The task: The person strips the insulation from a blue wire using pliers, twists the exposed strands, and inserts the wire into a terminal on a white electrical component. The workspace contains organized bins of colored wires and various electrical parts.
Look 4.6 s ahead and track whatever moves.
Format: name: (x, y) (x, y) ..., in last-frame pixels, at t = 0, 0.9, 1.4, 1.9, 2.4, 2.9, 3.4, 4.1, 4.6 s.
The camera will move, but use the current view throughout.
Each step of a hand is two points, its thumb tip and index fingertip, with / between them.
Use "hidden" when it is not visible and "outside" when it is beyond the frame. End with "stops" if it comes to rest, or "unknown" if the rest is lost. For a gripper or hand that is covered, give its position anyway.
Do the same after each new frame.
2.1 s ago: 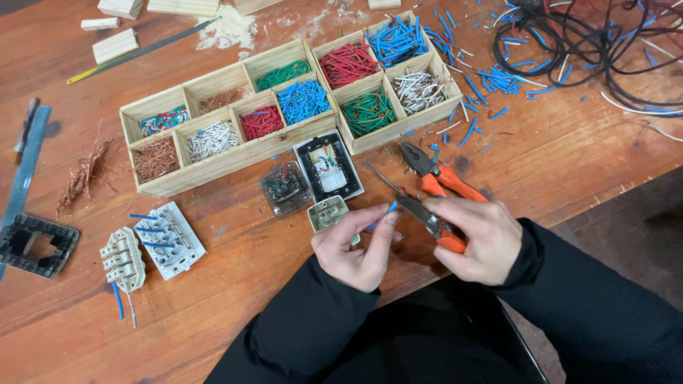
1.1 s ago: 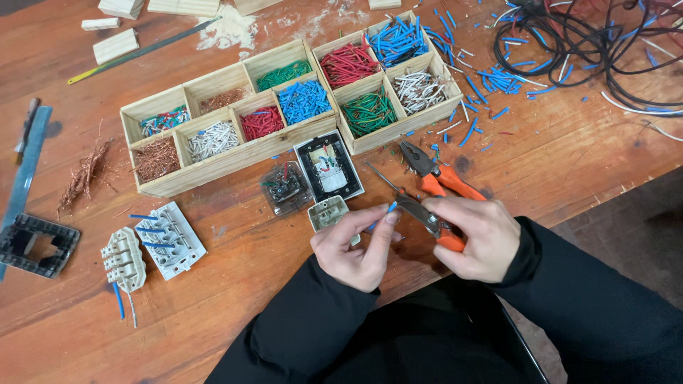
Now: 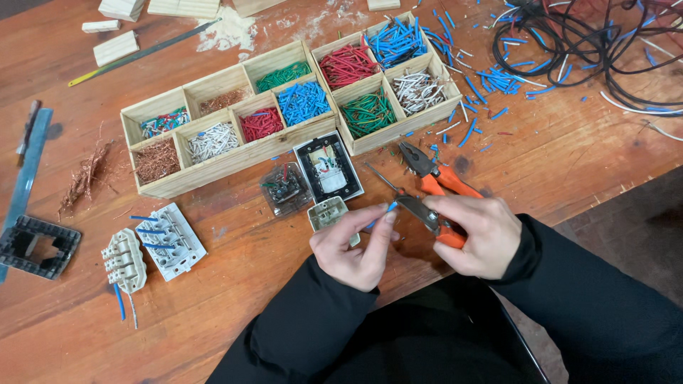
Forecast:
left hand: (394, 214)/(391, 209) (391, 214)/(393, 209) (389, 212)/(394, 206) (386, 212)/(392, 206) stops

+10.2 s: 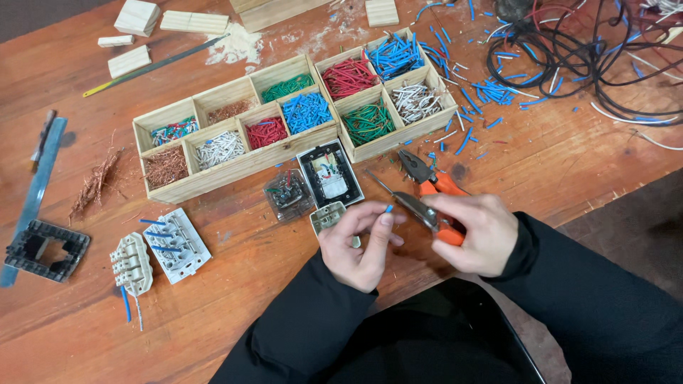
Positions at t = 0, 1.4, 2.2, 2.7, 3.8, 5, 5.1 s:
short blue wire: (388, 209) (428, 216) (413, 214) (402, 211) (391, 207) (391, 216) (394, 218)
orange-handled cutting shears: (434, 218) (538, 140) (460, 218) (441, 229) (430, 225) (425, 230) (427, 231)
left hand: (391, 217)/(392, 210) (432, 222)/(437, 219) (420, 219)/(409, 213) (416, 216)/(400, 208) (398, 206)/(394, 202) (388, 222)/(387, 217) (389, 226)/(389, 221)
right hand: (437, 233)/(415, 211) (541, 159)/(514, 131) (449, 234)/(442, 189) (436, 243)/(418, 215) (421, 237)/(409, 212) stops

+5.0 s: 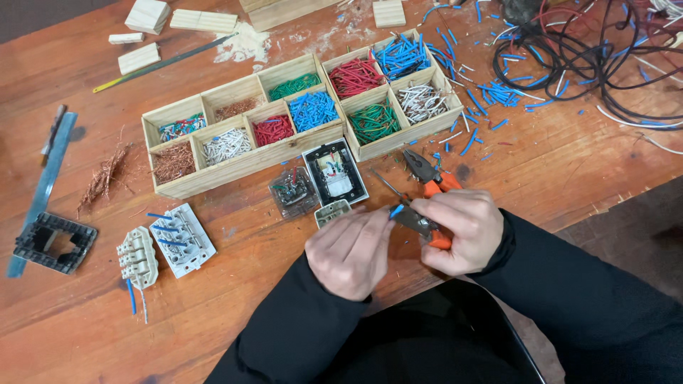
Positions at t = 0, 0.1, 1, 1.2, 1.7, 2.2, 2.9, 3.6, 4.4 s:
short blue wire: (395, 212) (398, 215) (410, 230) (416, 240) (408, 224) (403, 230) (406, 228) (418, 258) (392, 211)
orange-handled cutting shears: (428, 228) (431, 229) (443, 240) (448, 245) (442, 234) (440, 234) (442, 234) (448, 215) (432, 224)
left hand: (392, 218)/(392, 213) (393, 222)/(393, 218) (412, 240)/(415, 237) (414, 250)/(426, 263) (401, 236)/(404, 226) (409, 238)/(406, 228) (403, 237)/(408, 225) (410, 255)/(421, 216) (389, 223)/(392, 223)
right hand: (425, 239)/(412, 212) (428, 239)/(412, 213) (436, 244)/(421, 220) (440, 255)/(422, 233) (438, 240)/(422, 214) (438, 241)/(419, 218) (440, 241)/(421, 219) (442, 235)/(425, 213) (425, 238)/(407, 211)

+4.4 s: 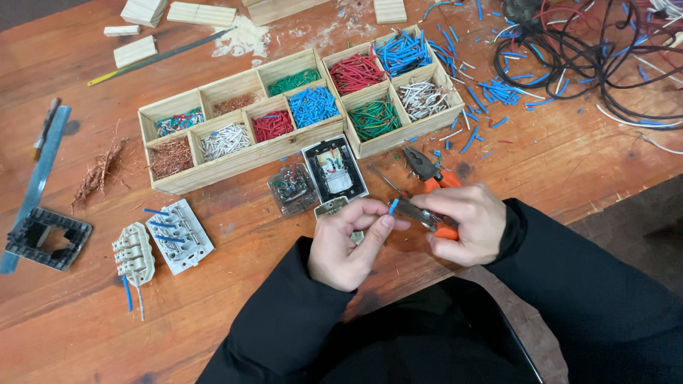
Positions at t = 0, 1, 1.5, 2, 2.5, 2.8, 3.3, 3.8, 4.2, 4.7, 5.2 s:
short blue wire: (393, 207) (390, 209) (387, 209) (382, 207) (381, 207) (381, 207) (379, 208) (390, 213) (356, 203) (370, 220) (371, 217)
orange-handled cutting shears: (431, 220) (428, 224) (423, 226) (418, 222) (487, 164) (484, 157) (458, 170) (463, 166) (442, 193) (422, 223) (422, 222)
left hand: (389, 218)/(392, 218) (388, 223)/(394, 218) (384, 223)/(389, 216) (381, 222)/(386, 209) (384, 214)/(394, 209) (386, 211)/(396, 205) (383, 211)/(392, 205) (393, 217)/(403, 215) (361, 206)/(363, 191) (379, 221)/(383, 212) (376, 219)/(383, 211)
right hand: (424, 234)/(406, 207) (423, 239)/(406, 218) (416, 241)/(400, 226) (411, 237)/(401, 224) (466, 187)/(440, 171) (474, 172)/(453, 151) (449, 190)/(426, 171) (454, 178)/(433, 164) (429, 209)/(421, 181) (415, 237)/(409, 217) (416, 236)/(413, 222)

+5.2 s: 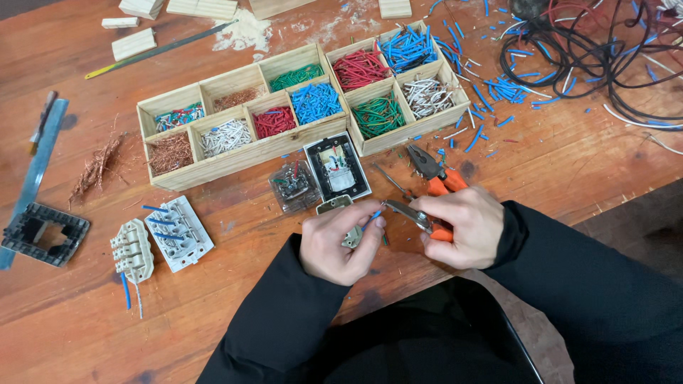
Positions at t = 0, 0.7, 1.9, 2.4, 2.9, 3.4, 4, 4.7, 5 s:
short blue wire: (374, 217) (385, 212) (376, 213) (336, 203) (347, 218) (341, 229) (350, 226) (341, 228) (341, 228)
orange-handled cutting shears: (426, 222) (491, 154) (494, 155) (481, 150) (467, 158) stops
left hand: (379, 219)/(386, 210) (385, 217)/(398, 208) (375, 210)/(392, 207) (339, 207)/(343, 198) (348, 218)/(356, 209) (354, 223)/(358, 226) (356, 224)/(358, 222) (349, 226)/(350, 228) (347, 226)/(350, 229)
right hand: (419, 235)/(416, 221) (470, 173)/(448, 155) (479, 171)/(465, 146) (469, 162)/(471, 132) (428, 187)/(435, 148) (361, 226)/(358, 224) (363, 222)/(363, 229) (359, 225)/(359, 225) (360, 226)/(357, 223)

